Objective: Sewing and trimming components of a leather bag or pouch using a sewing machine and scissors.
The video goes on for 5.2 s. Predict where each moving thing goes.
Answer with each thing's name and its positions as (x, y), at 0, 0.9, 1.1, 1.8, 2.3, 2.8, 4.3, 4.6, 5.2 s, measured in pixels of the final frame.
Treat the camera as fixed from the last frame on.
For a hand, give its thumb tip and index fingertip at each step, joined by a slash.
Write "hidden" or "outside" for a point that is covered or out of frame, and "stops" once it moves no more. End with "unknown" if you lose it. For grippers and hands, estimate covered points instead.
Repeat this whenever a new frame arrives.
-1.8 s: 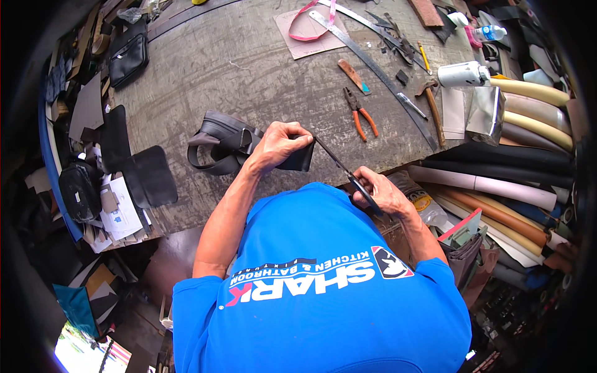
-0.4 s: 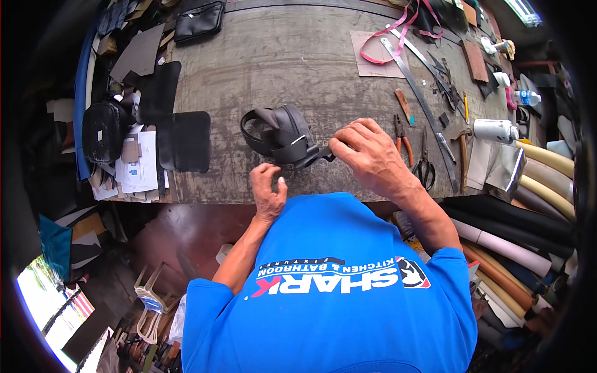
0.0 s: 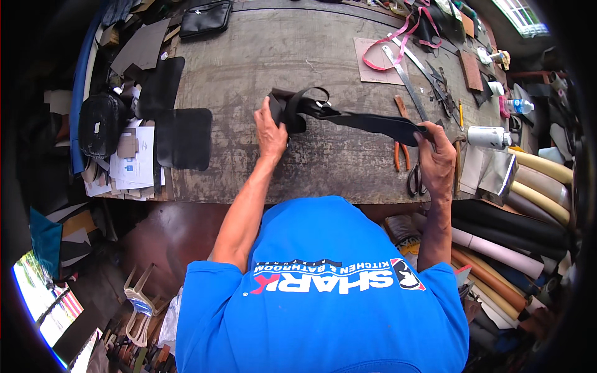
black leather gusset with shoulder strap: (336, 116) (339, 132) (342, 135) (347, 139) (349, 136) (349, 137) (348, 143) stops
left hand: (283, 121)/(264, 95) (306, 135)/(310, 123) (309, 129)/(313, 109) (348, 146)/(322, 146) (329, 146)/(336, 129) (349, 128)/(347, 120) (342, 141)/(345, 134) stops
right hand: (419, 135)/(421, 126) (400, 177)/(404, 171) (401, 176)/(404, 167) (400, 173)/(404, 166) (371, 162)/(377, 140) (349, 147)/(353, 142) (355, 144)/(357, 136) (357, 144)/(358, 138) (358, 145)/(359, 142)

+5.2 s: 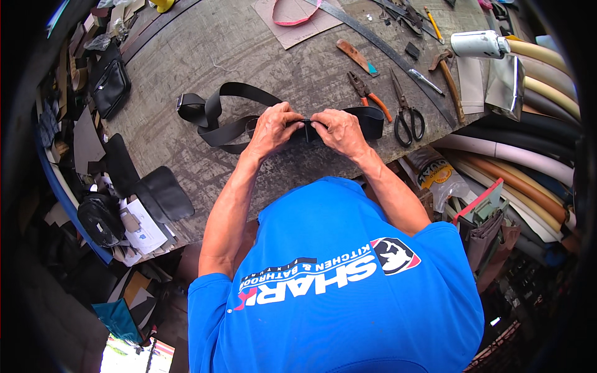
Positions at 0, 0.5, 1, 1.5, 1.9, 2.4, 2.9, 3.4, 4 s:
black-handled scissors: (405, 112) (405, 112) (405, 112) (405, 112) (405, 112) (405, 112) (405, 112) (403, 104) (325, 175)
black leather gusset with shoulder strap: (306, 129) (305, 129) (303, 132) (286, 143) (287, 171) (269, 171) (272, 165) (278, 185) (277, 190)
left hand: (302, 126)/(302, 117) (303, 127)/(303, 121) (294, 136)/(293, 123) (271, 150)/(270, 130) (257, 172)/(257, 160) (237, 171)/(239, 159) (242, 168)/(241, 161) (258, 181)/(260, 173) (266, 183)/(268, 172)
right hand: (317, 124)/(317, 120) (312, 129)/(312, 118) (315, 131)/(317, 127) (328, 144)/(327, 138) (338, 166)/(339, 159) (325, 166)/(326, 161) (321, 161)/(319, 154) (406, 125)/(416, 113) (342, 213)/(352, 146)

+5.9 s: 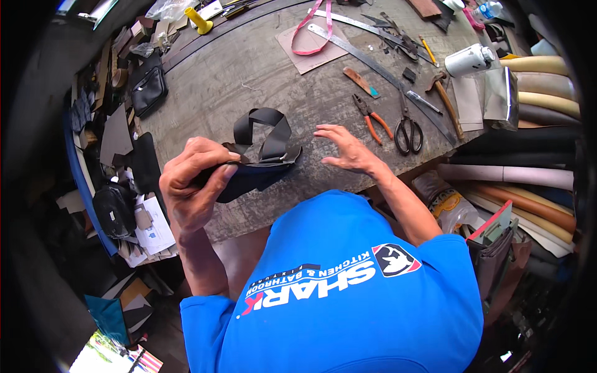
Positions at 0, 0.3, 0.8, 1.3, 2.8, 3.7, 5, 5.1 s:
black-handled scissors: (406, 121) (406, 121) (406, 121) (406, 121) (406, 121) (406, 121) (399, 141) (391, 164)
black leather gusset with shoulder strap: (257, 171) (226, 184) (190, 195) (186, 197) (263, 183) (271, 186) stops
left hand: (235, 168)/(234, 157) (176, 195)/(169, 181) (85, 211)/(86, 195) (81, 207)/(80, 191) (227, 174)/(221, 163) (344, 171)/(344, 166) (339, 172)/(339, 169) (336, 173)/(337, 170)
right hand: (330, 160)/(324, 131) (291, 169)/(283, 151) (298, 180)/(291, 167) (311, 184)/(307, 173) (338, 169)/(346, 155) (350, 171)/(349, 166) (404, 167)/(402, 149) (397, 191)/(397, 164)

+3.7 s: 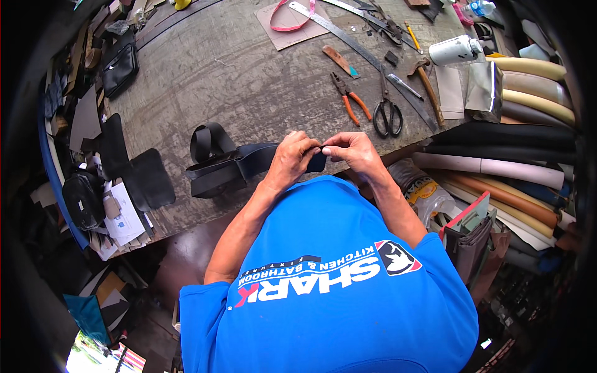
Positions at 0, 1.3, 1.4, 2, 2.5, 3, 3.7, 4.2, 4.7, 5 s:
black-handled scissors: (386, 104) (379, 122) (370, 144) (354, 162) (356, 161) (389, 132) (386, 110) stops
black leather gusset with shoulder strap: (241, 166) (241, 167) (239, 166) (236, 165) (237, 164) (240, 167) (253, 169) (243, 201) (325, 227) (340, 225)
left hand: (319, 151)/(319, 145) (314, 150)/(314, 148) (311, 151)/(312, 148) (304, 150)/(308, 144) (308, 150)/(309, 145) (320, 149)/(323, 141) (237, 184)/(231, 157) (236, 195)/(230, 171) (155, 181)/(143, 181) (151, 178)/(139, 184)
right hand: (325, 150)/(324, 146) (383, 149)/(382, 131) (377, 173)/(376, 145) (362, 197)/(374, 157) (364, 198)/(375, 160) (385, 140)/(394, 135) (273, 173)/(266, 150) (266, 227)/(261, 205) (422, 264)/(397, 258) (451, 292)/(421, 282)

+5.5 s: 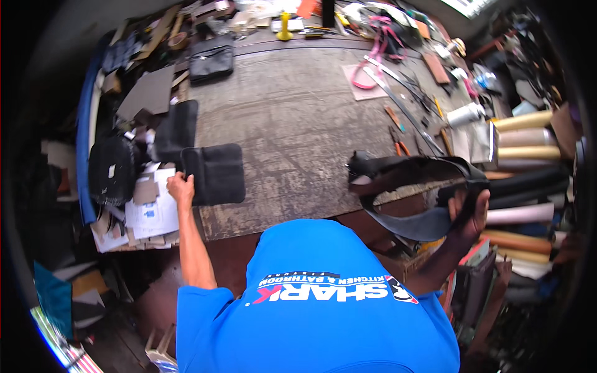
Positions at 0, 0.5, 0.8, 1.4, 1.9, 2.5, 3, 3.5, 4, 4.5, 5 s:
black leather gusset with shoulder strap: (415, 191) (449, 183) (355, 205) (329, 192) (345, 194) (345, 184) (338, 180) (339, 174) (324, 173) (320, 167) (325, 176)
rounded black leather panel: (213, 174) (291, 156) (286, 166) (345, 120) (358, 170) (354, 164) (353, 109) (354, 145) (335, 144) (330, 138) (336, 147)
left hand: (193, 176)/(185, 176) (266, 142)/(267, 130) (260, 155)/(253, 148) (327, 155)/(338, 146) (359, 181)/(360, 170) (335, 177)/(333, 174) (318, 128)/(324, 123) (338, 161)/(328, 158) (309, 163)/(297, 161) (302, 151)/(294, 151) (319, 159)/(308, 157)
right hand: (489, 193)/(477, 198) (502, 190)/(494, 167) (376, 252)/(362, 216) (336, 239)/(311, 226) (357, 192)/(360, 161) (366, 182)/(363, 154) (357, 192)/(351, 168) (353, 166)/(353, 139) (343, 164)/(337, 154) (336, 150)/(333, 150) (337, 156)/(337, 150)

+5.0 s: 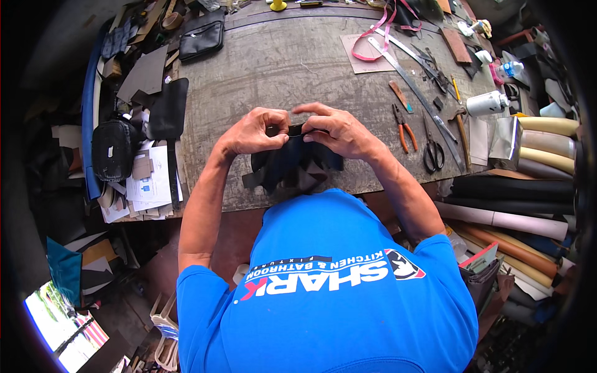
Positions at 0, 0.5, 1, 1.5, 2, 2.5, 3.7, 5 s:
black leather gusset with shoulder strap: (294, 160) (297, 163) (298, 163) (298, 159) (296, 158) (295, 156) (304, 175) (297, 180)
rounded black leather panel: (295, 131) (299, 133) (302, 135) (301, 136) (298, 133) (298, 133) (296, 146) (288, 157)
left hand: (288, 141)/(277, 138) (303, 146)/(282, 137) (308, 144)/(304, 132) (291, 142)/(288, 139) (283, 141)/(281, 139) (282, 141)/(280, 138) (291, 148)/(292, 142) (286, 163)/(286, 158)
right hand: (308, 138)/(310, 131) (310, 141)/(316, 132) (310, 140)/(319, 127) (315, 147)/(311, 115) (317, 140)/(313, 127) (316, 137)/(312, 129) (307, 155)/(305, 150) (295, 158)/(297, 153)

